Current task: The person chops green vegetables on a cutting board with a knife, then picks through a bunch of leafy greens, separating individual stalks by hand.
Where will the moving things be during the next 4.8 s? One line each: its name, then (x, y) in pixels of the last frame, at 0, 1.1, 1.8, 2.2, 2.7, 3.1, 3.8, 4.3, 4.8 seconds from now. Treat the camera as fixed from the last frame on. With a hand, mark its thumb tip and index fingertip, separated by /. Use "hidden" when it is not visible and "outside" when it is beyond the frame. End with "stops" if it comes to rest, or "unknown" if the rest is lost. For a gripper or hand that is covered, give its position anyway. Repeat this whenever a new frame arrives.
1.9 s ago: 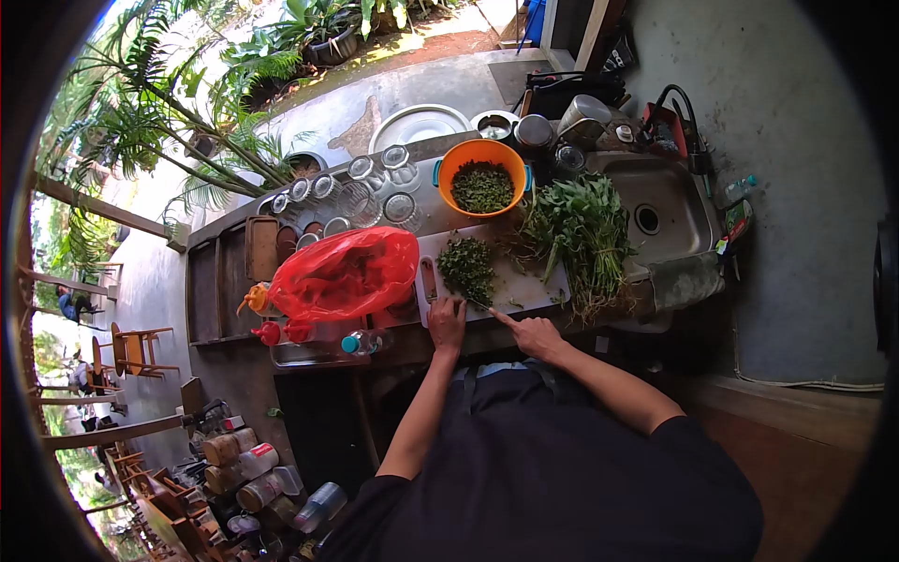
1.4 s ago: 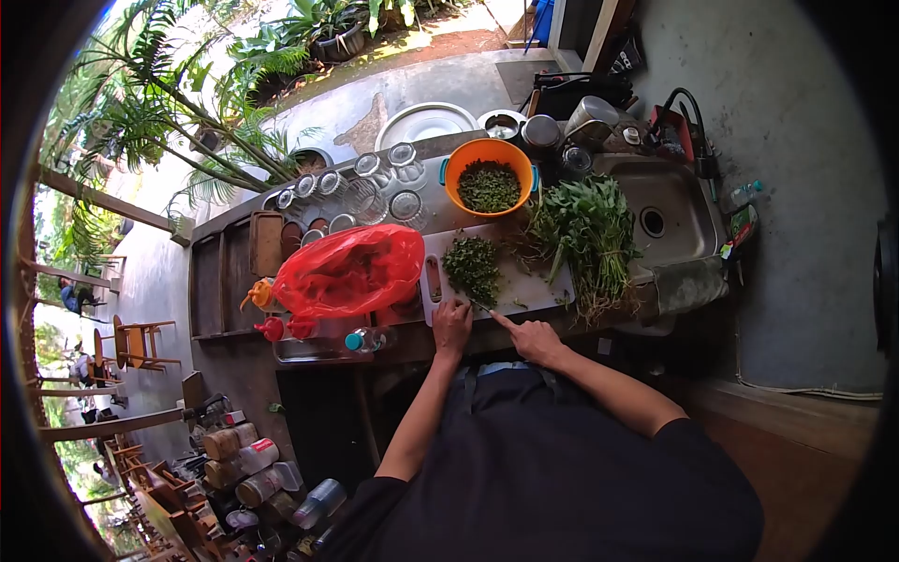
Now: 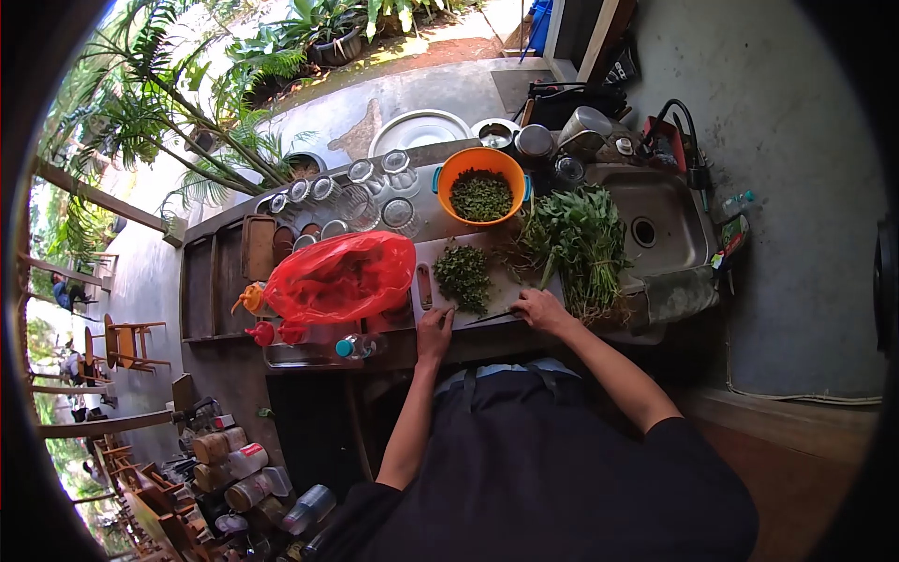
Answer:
kitchen knife with dark handle: (499, 315) (488, 300) (502, 297) (504, 277) (526, 278) stops
leafy green stalk: hidden hidden hidden hidden hidden (573, 272) (561, 266) (540, 259) (541, 259)
left hand: (453, 310)/(451, 306) (453, 308)/(450, 304) (455, 297)/(451, 296) (459, 293)/(454, 290) (497, 308)/(492, 305) (557, 290)/(551, 290) (567, 283)/(564, 287) (539, 288)/(542, 290) (542, 286)/(547, 287)
right hand: (518, 313)/(513, 305) (503, 300)/(499, 293) (513, 306)/(515, 296) (496, 285)/(511, 281) (582, 275)/(588, 271) (573, 277)/(571, 280) (575, 266)/(578, 253) (603, 245)/(601, 249) (573, 278)/(579, 276)

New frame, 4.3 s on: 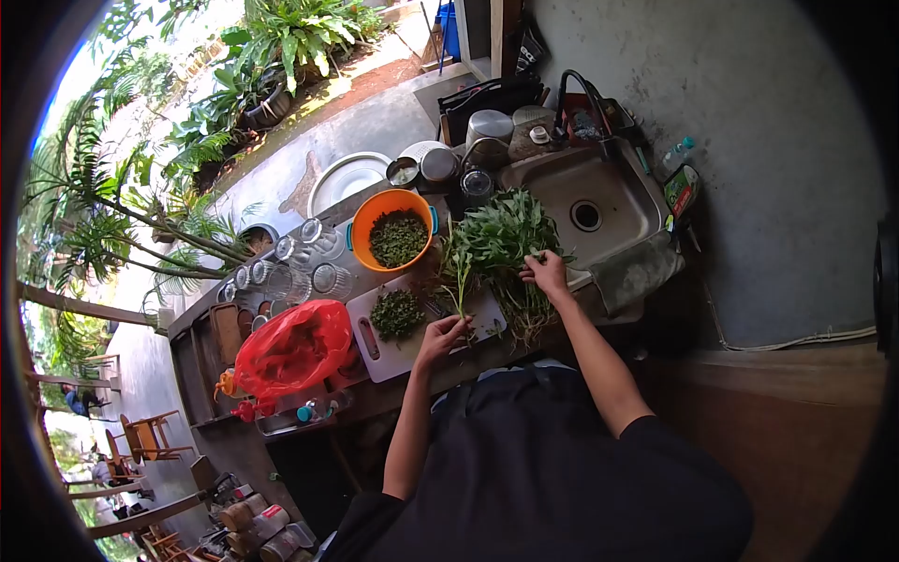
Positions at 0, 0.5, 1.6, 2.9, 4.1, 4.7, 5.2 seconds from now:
leafy green stalk: (459, 288) (460, 288) (462, 293) (416, 313) (425, 302) (401, 305) (397, 301)
left hand: (463, 317)/(471, 317) (466, 315)/(474, 313) (470, 317)/(473, 311) (428, 337)/(427, 330) (429, 323)/(438, 322) (410, 326)/(419, 320) (405, 314)/(413, 305)
right hand: (527, 252)/(529, 256) (508, 293)/(516, 287) (478, 320)/(481, 318) (456, 266)/(455, 264) (433, 301)/(434, 299) (458, 275)/(459, 278) (433, 317)/(434, 311)

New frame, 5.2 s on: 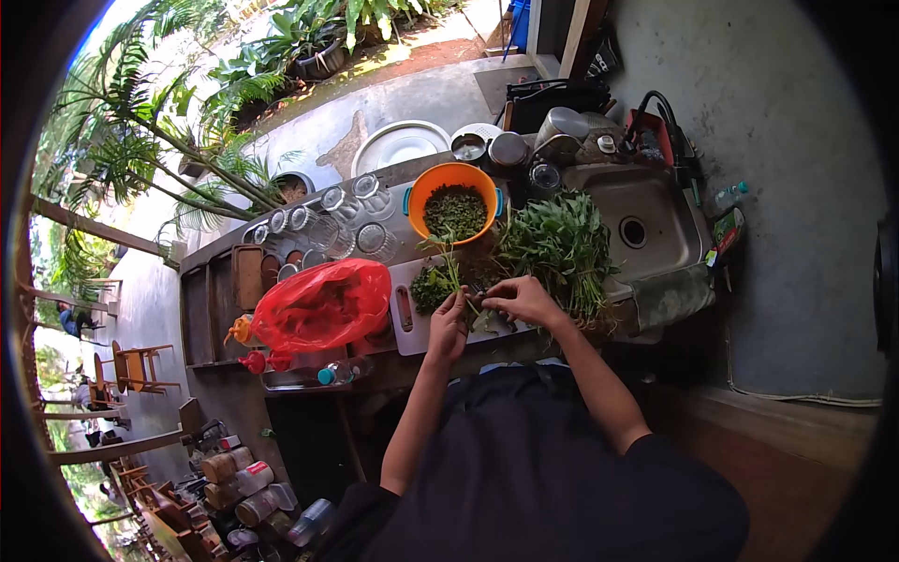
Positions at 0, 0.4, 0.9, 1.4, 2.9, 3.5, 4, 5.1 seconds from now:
leafy green stalk: (454, 277) (442, 283) (459, 278) (478, 281) (467, 281) (462, 287) (438, 283) (454, 284)
left hand: (458, 291)/(468, 284) (449, 299)/(456, 293) (461, 300)/(469, 292) (478, 307)/(485, 307) (468, 305)/(468, 300) (457, 316)/(455, 307) (444, 310)/(448, 301) (453, 306)/(462, 302)
right hand: (490, 300)/(490, 294) (509, 264)/(506, 259) (511, 260)/(521, 254) (486, 281)/(487, 277) (509, 255)/(511, 254) (491, 268)/(492, 264) (513, 260)/(517, 262) (473, 283)/(471, 285)

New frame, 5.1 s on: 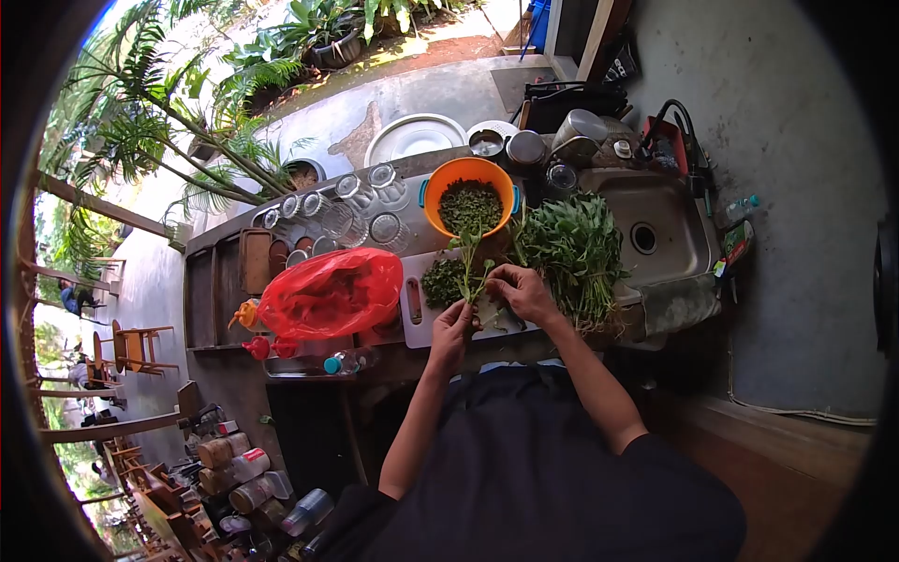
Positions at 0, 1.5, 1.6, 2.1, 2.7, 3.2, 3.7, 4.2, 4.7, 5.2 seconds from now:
leafy green stalk: (469, 278) (480, 281) (481, 281) (482, 275) (459, 274) (462, 280) (447, 289) (434, 305) (427, 319) (441, 314)
left hand: (467, 301)/(475, 297) (471, 301)/(468, 291) (471, 300)/(469, 290) (473, 296)/(469, 292) (457, 292)/(463, 290) (458, 299)/(467, 292) (454, 303)/(461, 300) (445, 312)/(449, 303) stops
right hand: (489, 279)/(486, 280) (491, 283)/(488, 271) (490, 283)/(488, 271) (487, 287)/(487, 280) (516, 250)/(520, 250) (519, 260)/(523, 243) (500, 284)/(502, 277) (473, 314)/(472, 314) (476, 314)/(476, 318) (476, 312)/(475, 306)

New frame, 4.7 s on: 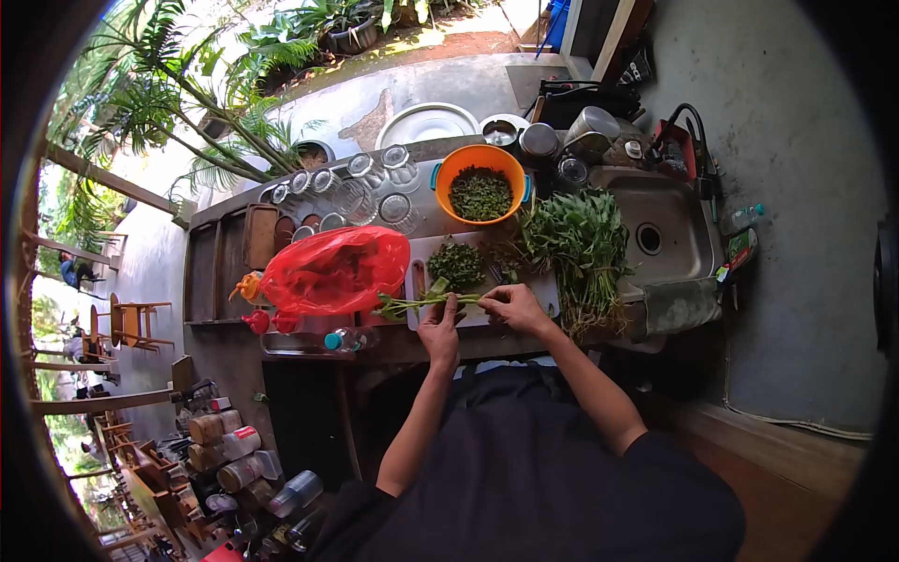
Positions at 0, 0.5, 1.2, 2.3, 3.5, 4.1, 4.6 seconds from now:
leafy green stalk: (433, 299) (446, 296) (449, 291) (443, 292) (434, 306) (432, 319) (431, 328)
left hand: (451, 295)/(451, 289) (448, 290)/(454, 288) (451, 287)/(459, 278) (452, 287)/(457, 277) (451, 301)/(451, 297) (457, 331)/(449, 326) (456, 314)/(456, 308)
right hand: (482, 297)/(481, 301) (482, 295)/(481, 290) (485, 308)/(482, 304) (538, 248)/(534, 237) (477, 300)/(475, 301) (470, 303)/(468, 306) (497, 293)/(502, 286)

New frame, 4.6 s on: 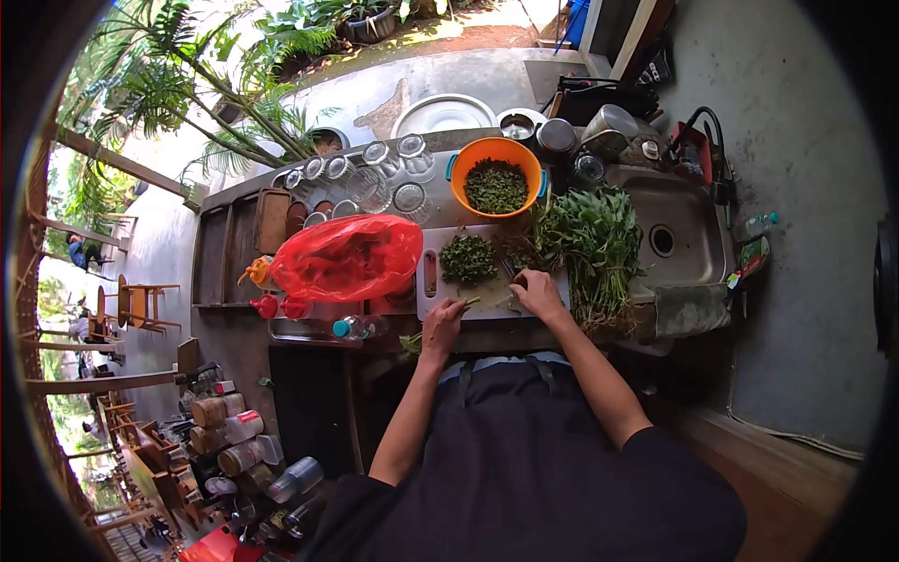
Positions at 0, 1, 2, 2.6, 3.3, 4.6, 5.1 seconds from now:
kitchen knife with dark handle: (515, 277) (519, 270) (551, 255) (512, 280) (489, 291) (508, 308) (504, 303)
leafy green stalk: (441, 319) (445, 311) (449, 311) (456, 298) (459, 298) (450, 310) (451, 312)
left hand: (467, 307)/(467, 300) (465, 298)/(466, 292) (470, 296)/(471, 290) (474, 286)/(471, 277) (478, 286)/(475, 277) (473, 294)/(475, 289) (476, 294)/(476, 288)
right hand: (509, 287)/(514, 281) (520, 285)/(536, 265) (543, 259)/(555, 263) (502, 286)/(503, 288) (479, 303)/(482, 307) (520, 319)/(523, 311) (523, 323)/(507, 300)

